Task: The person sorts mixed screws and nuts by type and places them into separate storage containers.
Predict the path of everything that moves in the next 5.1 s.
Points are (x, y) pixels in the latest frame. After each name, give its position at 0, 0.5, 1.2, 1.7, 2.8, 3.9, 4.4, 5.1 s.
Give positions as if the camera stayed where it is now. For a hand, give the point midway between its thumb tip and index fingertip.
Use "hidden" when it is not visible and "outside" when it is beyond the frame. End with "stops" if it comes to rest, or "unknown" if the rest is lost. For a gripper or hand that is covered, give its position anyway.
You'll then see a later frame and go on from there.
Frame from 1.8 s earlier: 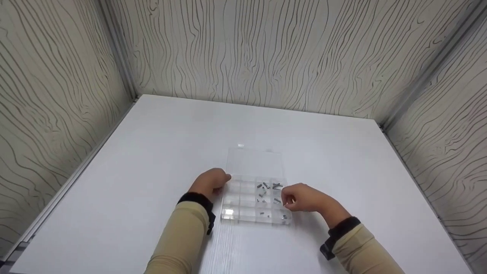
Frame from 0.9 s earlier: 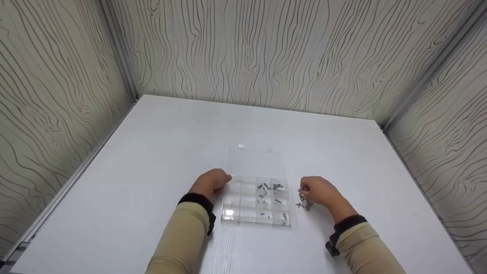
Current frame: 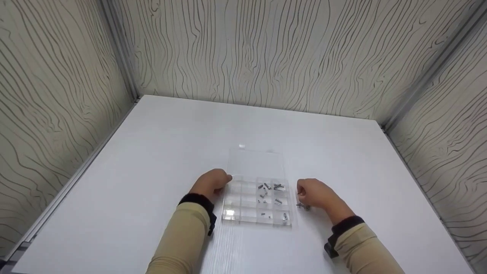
small metal screw: (298, 194) (287, 199) hidden hidden hidden hidden hidden hidden
small metal screw: hidden hidden hidden hidden (300, 196) (286, 206) hidden hidden
right hand: (305, 202) (294, 207) (296, 209) (309, 201) (307, 204) (293, 212) (306, 206) (306, 210)

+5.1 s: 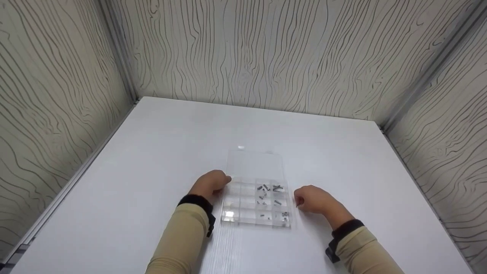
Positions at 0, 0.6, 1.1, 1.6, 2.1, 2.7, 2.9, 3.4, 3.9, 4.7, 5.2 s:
small metal screw: hidden (297, 201) (290, 197) (269, 206) hidden hidden hidden hidden hidden hidden hidden
small metal screw: hidden hidden hidden hidden hidden hidden hidden (295, 204) (291, 198) (269, 208) hidden
right hand: (306, 211) (306, 209) (296, 203) (276, 212) (277, 211) (299, 205) (302, 209) (303, 211) (299, 206) (277, 216) (289, 205)

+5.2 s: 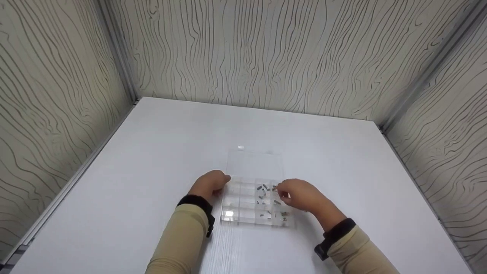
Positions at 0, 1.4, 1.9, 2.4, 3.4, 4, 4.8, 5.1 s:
small metal screw: hidden (292, 198) (282, 195) (270, 204) hidden hidden hidden hidden
small metal screw: hidden hidden hidden hidden hidden (300, 206) (286, 195) (275, 200)
right hand: (288, 205) (300, 204) (292, 202) (278, 211) (305, 203) (309, 210) (296, 202) (284, 207)

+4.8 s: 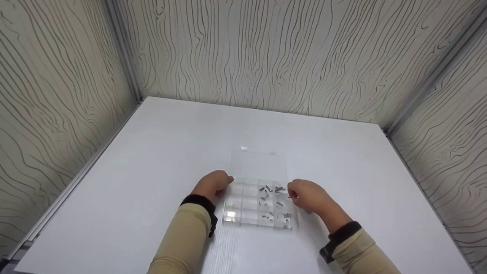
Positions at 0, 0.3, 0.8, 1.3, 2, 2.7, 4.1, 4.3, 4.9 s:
small metal screw: (289, 197) (278, 202) (271, 208) hidden hidden hidden hidden hidden hidden
small metal screw: hidden hidden hidden hidden hidden (307, 200) (288, 209) (287, 213) hidden
right hand: (298, 204) (287, 209) (279, 215) (287, 212) (316, 204) (314, 209) (295, 217) (294, 218) (312, 206)

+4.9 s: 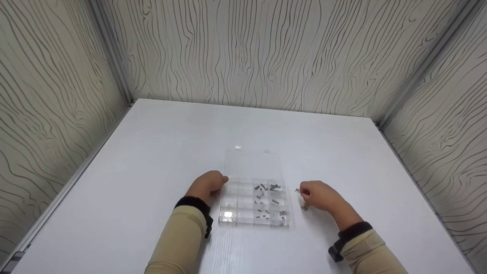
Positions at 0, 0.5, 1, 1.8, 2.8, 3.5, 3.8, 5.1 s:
small metal nut: hidden (308, 200) (308, 200) (276, 198) hidden hidden hidden hidden
long metal screw: hidden hidden hidden hidden hidden (306, 202) (305, 201) (282, 198)
right hand: (308, 202) (318, 208) (316, 207) (284, 204) (297, 199) (316, 210) (315, 211) (291, 204)

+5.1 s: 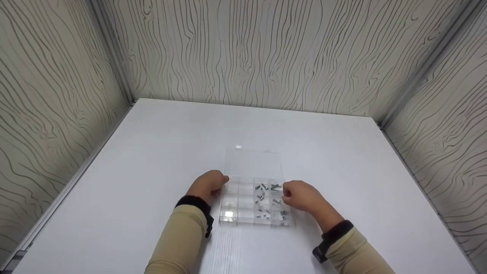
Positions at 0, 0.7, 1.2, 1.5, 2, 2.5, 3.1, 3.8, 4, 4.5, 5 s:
small metal nut: hidden hidden (305, 207) (303, 204) (284, 193) (272, 196) hidden hidden hidden hidden hidden
small metal screw: hidden hidden (299, 207) (299, 207) (299, 207) (299, 207) (299, 207) (298, 207) (299, 206) (285, 193) (274, 198)
right hand: (291, 204) (313, 211) (314, 214) (311, 210) (291, 199) (279, 202) (299, 200) (307, 213) (307, 213) (292, 200) (281, 201)

